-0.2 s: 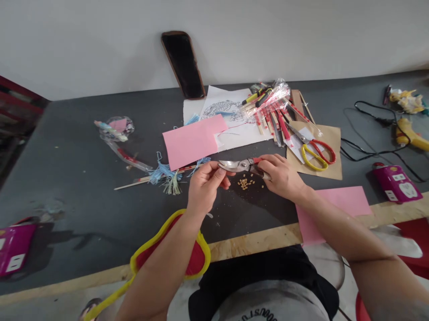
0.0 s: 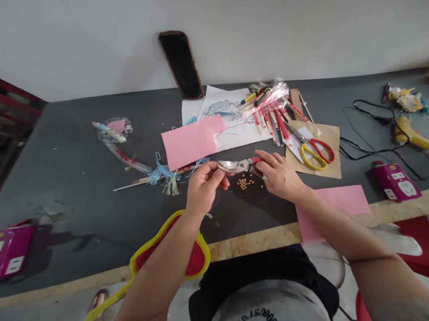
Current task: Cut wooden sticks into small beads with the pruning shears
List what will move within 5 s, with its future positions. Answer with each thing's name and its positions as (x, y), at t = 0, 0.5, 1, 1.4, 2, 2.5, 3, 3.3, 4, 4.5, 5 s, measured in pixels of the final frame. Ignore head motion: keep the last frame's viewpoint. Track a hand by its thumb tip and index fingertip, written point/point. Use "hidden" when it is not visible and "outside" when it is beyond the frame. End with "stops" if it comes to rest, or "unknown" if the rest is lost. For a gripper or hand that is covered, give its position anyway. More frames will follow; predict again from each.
left hand: (226, 168)/(226, 170) (224, 170)/(227, 175) (226, 171)/(229, 175) (227, 169)/(227, 170) (225, 171)/(228, 173) (225, 170)/(228, 173) (226, 171)/(229, 176) (225, 171)/(228, 177) (225, 168)/(225, 171) (225, 170)/(230, 174) (227, 172)/(232, 176)
right hand: (264, 174)/(255, 169) (263, 174)/(255, 168) (265, 176)/(253, 161) (260, 172)/(255, 162) (263, 173)/(256, 169) (263, 173)/(256, 168) (266, 175)/(250, 155) (262, 177)/(252, 158) (260, 174)/(254, 167) (262, 175)/(253, 170) (261, 174)/(254, 171)

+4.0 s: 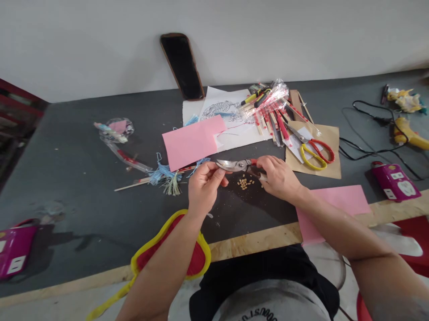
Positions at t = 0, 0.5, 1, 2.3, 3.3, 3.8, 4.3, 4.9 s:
left hand: (226, 168)/(226, 170) (225, 169)/(230, 174) (227, 172)/(233, 176) (227, 169)/(228, 172) (226, 170)/(222, 175) (225, 170)/(221, 175) (226, 172)/(227, 174) (228, 173)/(232, 176)

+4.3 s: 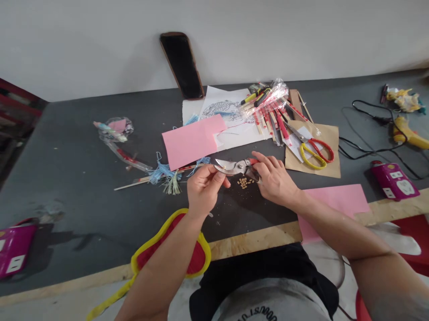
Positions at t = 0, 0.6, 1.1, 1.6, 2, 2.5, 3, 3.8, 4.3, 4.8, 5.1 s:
right hand: (259, 176)/(253, 171) (259, 176)/(249, 162) (261, 176)/(249, 159) (259, 175)/(252, 171) (257, 175)/(253, 170) (257, 175)/(252, 172) (260, 176)/(247, 160) (258, 175)/(252, 172) (257, 175)/(249, 168) (258, 176)/(249, 167) (258, 178)/(249, 157)

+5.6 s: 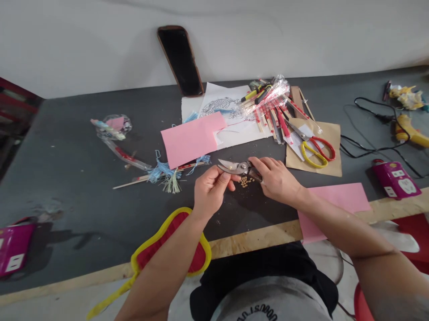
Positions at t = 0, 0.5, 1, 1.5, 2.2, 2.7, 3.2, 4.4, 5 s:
left hand: (230, 171)/(236, 177) (229, 172)/(235, 179) (229, 175)/(232, 182) (228, 180)/(230, 189) (230, 169)/(233, 176) (230, 170)/(236, 176) (227, 170)/(232, 179) (232, 171)/(235, 179) (227, 168)/(233, 174)
right hand: (261, 177)/(248, 160) (259, 183)/(246, 164) (259, 178)/(246, 156) (256, 180)/(244, 157) (262, 176)/(249, 159) (262, 178)/(248, 159) (261, 174)/(254, 168) (260, 175)/(249, 157) (258, 175)/(246, 152)

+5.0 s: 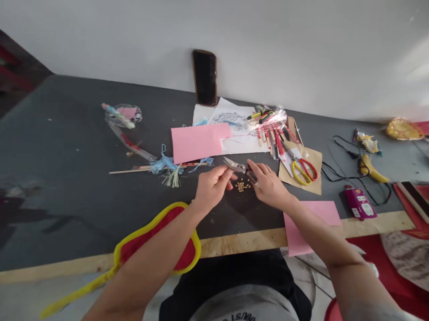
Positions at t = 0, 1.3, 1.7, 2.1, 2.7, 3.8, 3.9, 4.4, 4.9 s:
red-handled pruning shears: (244, 169) (253, 185) (253, 183) (252, 174) (329, 167) (352, 172) (360, 165) (258, 152) (239, 165)
left hand: (232, 170)/(235, 176) (245, 177)/(245, 187) (244, 176)/(243, 187) (242, 174)/(239, 176) (241, 178)/(241, 172) (255, 200)/(264, 200) (258, 205)/(269, 206) (237, 164)/(228, 152) (231, 165)/(229, 167)
right hand: (254, 182)/(246, 161) (258, 199)/(251, 190) (258, 197)/(250, 190) (259, 189)/(253, 172) (313, 177)/(312, 164) (334, 181)/(334, 167) (339, 173)/(340, 158) (260, 168)/(257, 145) (253, 175)/(246, 160)

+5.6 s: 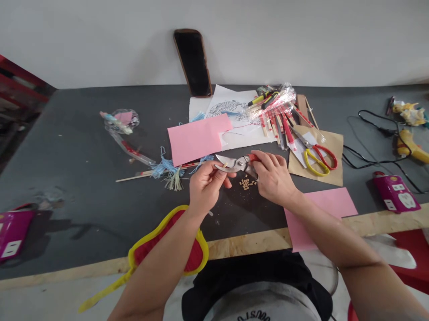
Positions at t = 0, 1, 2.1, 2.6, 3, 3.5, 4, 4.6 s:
left hand: (227, 167)/(225, 173) (225, 169)/(230, 171) (227, 168)/(231, 175) (228, 172)/(231, 179) (229, 170)/(231, 179) (227, 165)/(229, 170) (227, 167)/(230, 175) (226, 168)/(230, 176)
right hand: (257, 174)/(248, 165) (256, 174)/(249, 166) (257, 173)/(246, 153) (259, 177)/(245, 156) (257, 175)/(245, 157) (258, 173)/(251, 167) (258, 176)/(249, 168) (257, 175)/(247, 156)

